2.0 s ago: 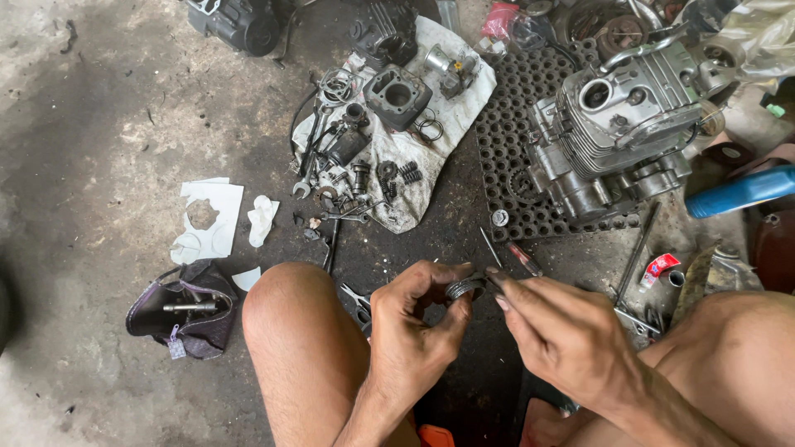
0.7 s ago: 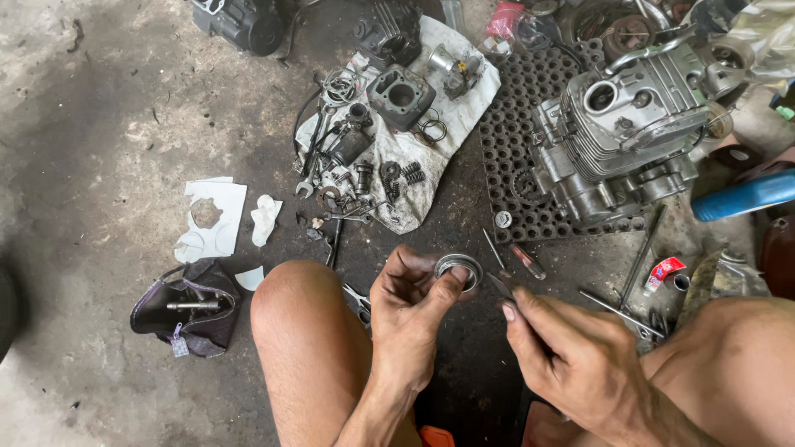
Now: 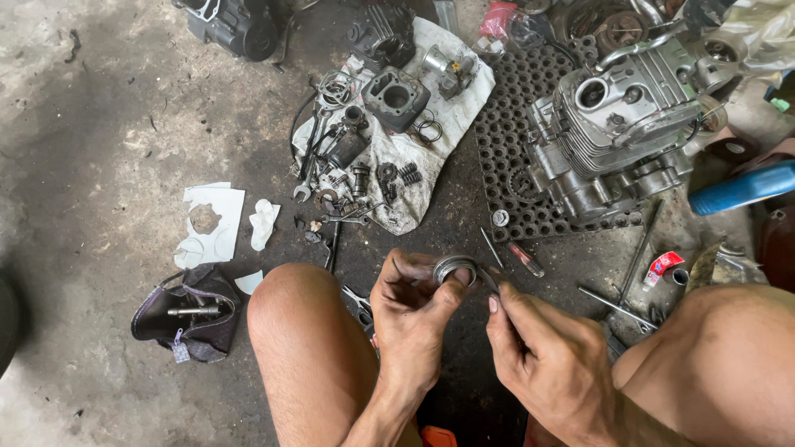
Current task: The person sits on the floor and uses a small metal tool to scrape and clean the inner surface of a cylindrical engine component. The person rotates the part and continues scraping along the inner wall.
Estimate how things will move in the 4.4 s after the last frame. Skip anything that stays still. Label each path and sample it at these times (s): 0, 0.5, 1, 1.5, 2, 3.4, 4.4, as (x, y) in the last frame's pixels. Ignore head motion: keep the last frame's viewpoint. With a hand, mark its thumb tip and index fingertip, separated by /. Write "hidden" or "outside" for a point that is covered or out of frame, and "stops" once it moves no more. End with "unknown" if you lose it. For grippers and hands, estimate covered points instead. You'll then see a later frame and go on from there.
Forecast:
round metal engine cap: (456, 272) (453, 272) (460, 276) (454, 278) (457, 279) (454, 287) (453, 290)
left hand: (464, 278)/(430, 285) (463, 278)/(430, 287) (468, 281)/(434, 291) (464, 281)/(432, 291) (465, 285)/(437, 293) (464, 290)/(429, 301) (461, 295)/(423, 304)
right hand: (495, 304)/(498, 286) (493, 302)/(496, 280) (496, 301)/(496, 289) (493, 302)/(492, 276) (496, 304)/(493, 276) (492, 304)/(484, 274) (490, 306)/(480, 275)

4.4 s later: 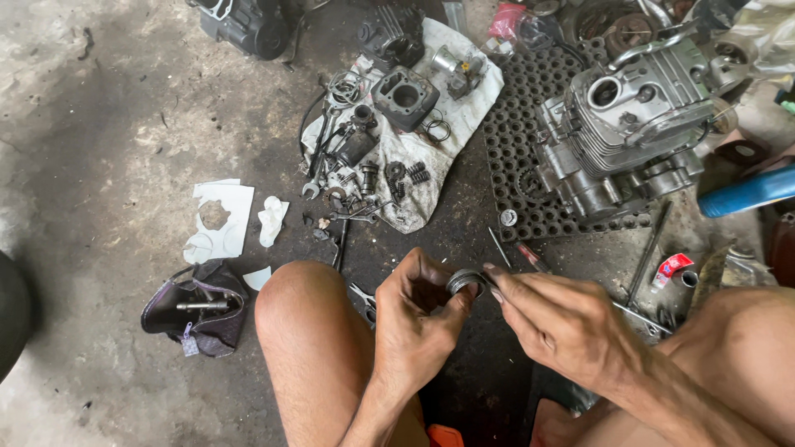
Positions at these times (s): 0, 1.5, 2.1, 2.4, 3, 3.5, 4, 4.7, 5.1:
round metal engine cap: (465, 283) (448, 251) (464, 261) (460, 265) (476, 264) (487, 278) (484, 284) (473, 271) (468, 270)
yellow utility knife: (493, 287) (515, 242) (525, 247) (516, 253) (678, 279) (629, 235) (626, 235) (617, 247) (617, 242)
left hand: (472, 289)/(435, 297) (454, 251)/(444, 234) (476, 264)/(472, 238) (469, 265)/(463, 249) (477, 262)/(478, 231) (496, 277)/(493, 254) (488, 282)/(500, 262) (479, 268)/(478, 249) (474, 267)/(471, 252)
right hand: (501, 299)/(492, 268) (503, 255)/(503, 235) (530, 254)/(538, 276) (532, 282)/(509, 244) (533, 269)/(507, 249) (559, 268)/(517, 252) (569, 278)/(523, 255) (565, 312)/(518, 258) (536, 259)/(508, 244)

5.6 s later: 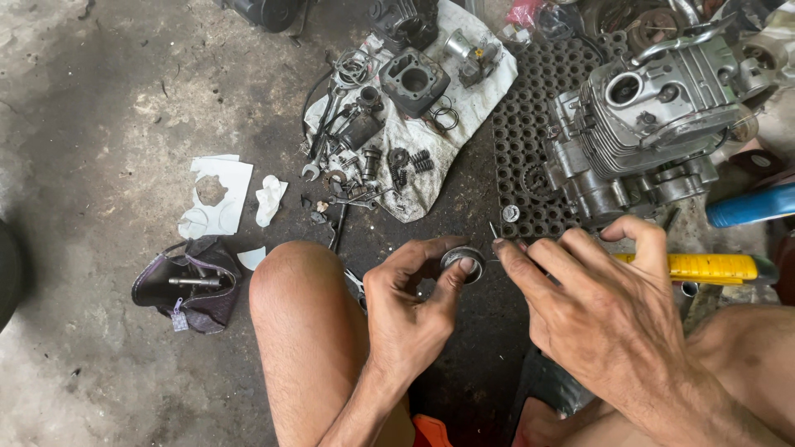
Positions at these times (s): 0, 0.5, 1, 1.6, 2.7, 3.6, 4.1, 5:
round metal engine cap: (462, 263) (459, 261) (477, 266) (463, 263) (454, 253) stops
yellow utility knife: (626, 261) (628, 266) (622, 258) (625, 260) (663, 273) (664, 271) (662, 275) (647, 281)
left hand: (471, 260)/(467, 245) (465, 257)/(460, 247) (487, 270)/(482, 247) (468, 258)/(466, 247) (454, 248)/(451, 245) (462, 252)/(453, 248) (460, 252)/(449, 247) (456, 248)/(446, 246)
right hand: (537, 268)/(510, 247) (532, 258)/(503, 240) (530, 253)/(503, 234) (532, 260)/(505, 246) (509, 251)/(497, 244) (505, 248)/(496, 241) (508, 251)/(496, 238) (499, 260)/(490, 249)

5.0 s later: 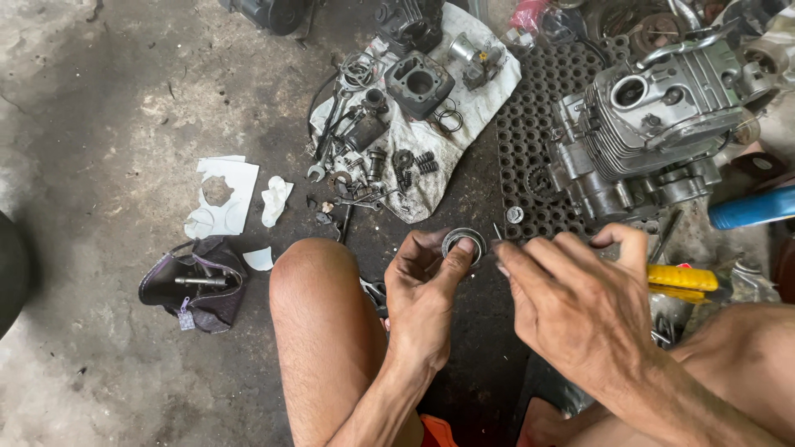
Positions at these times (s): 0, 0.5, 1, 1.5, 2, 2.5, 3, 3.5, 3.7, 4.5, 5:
yellow utility knife: (658, 277) (663, 271) (654, 269) (658, 269) (664, 266) (653, 266) (663, 260) (663, 267) (660, 269) (668, 270) (658, 266)
right hand: (509, 256)/(501, 246) (518, 252)/(508, 240) (508, 253)/(498, 245) (507, 250)/(503, 246) (512, 246)/(509, 235) (500, 256)/(498, 247) (503, 248)/(504, 236) (509, 247)/(503, 242) (507, 246)/(503, 234) (514, 245)/(508, 236) (508, 238)/(501, 231)

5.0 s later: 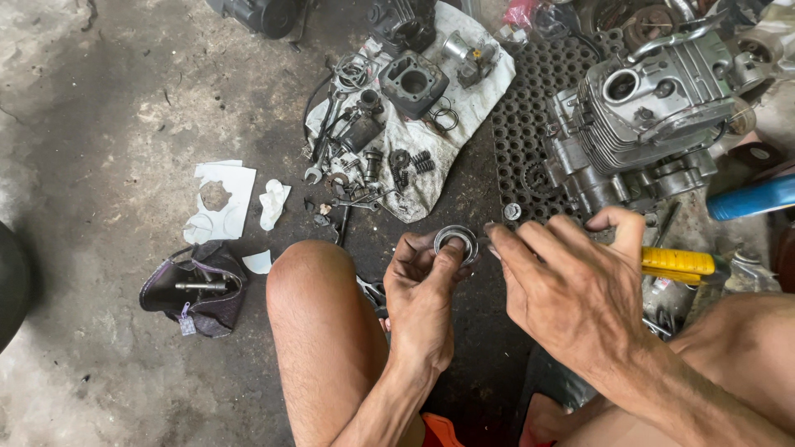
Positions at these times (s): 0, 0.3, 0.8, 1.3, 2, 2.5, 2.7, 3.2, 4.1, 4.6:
yellow utility knife: (652, 260) (648, 258) (662, 253) (658, 256) (655, 254) (644, 263) (645, 262) (652, 258) (638, 272) (644, 258)
left hand: (455, 244)/(443, 247) (465, 253)/(445, 230) (470, 249)/(468, 232) (461, 242)/(462, 232) (466, 250)/(456, 241) (456, 242)/(442, 246) (454, 242)/(438, 243) (463, 248)/(448, 242) (457, 238)/(441, 217) (454, 241)/(446, 227)
right hand: (502, 236)/(494, 229) (501, 237)/(493, 231) (509, 235)/(502, 230) (505, 237)/(499, 231) (506, 235)/(498, 229) (497, 249)/(493, 239) (498, 246)/(492, 236) (503, 235)/(498, 225) (497, 256)/(492, 240) (499, 236)/(492, 222)

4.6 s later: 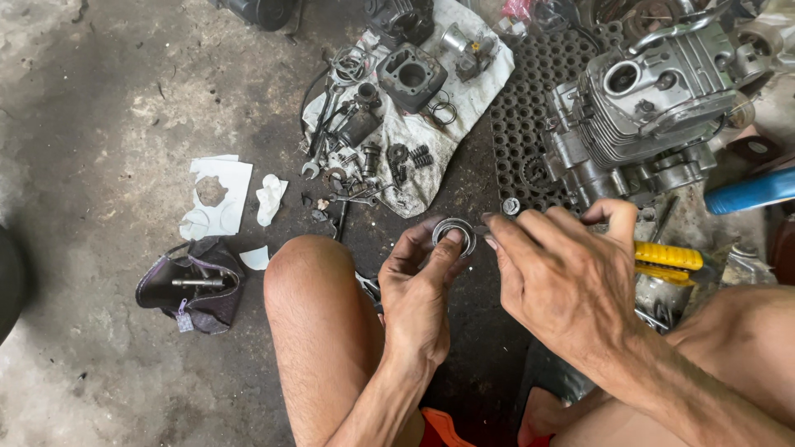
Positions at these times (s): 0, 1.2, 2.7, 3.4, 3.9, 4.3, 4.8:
round metal engine cap: (453, 237) (451, 236) (430, 288) (351, 395) (351, 357) (353, 341) (379, 334)
yellow utility knife: (646, 255) (646, 265) (549, 271) (549, 351) (455, 360) (403, 341) (386, 350)
left hand: (454, 237)/(445, 223) (454, 237)/(446, 231) (431, 290)/(419, 279) (356, 390)/(333, 374) (351, 356)/(339, 342) (348, 344)/(337, 334) (377, 344)/(362, 339)
right hand: (500, 232)/(492, 218) (503, 246)/(493, 224) (510, 296)/(507, 249) (492, 306)/(488, 313) (424, 362)/(416, 335) (422, 352)/(405, 327) (416, 354)/(382, 331)

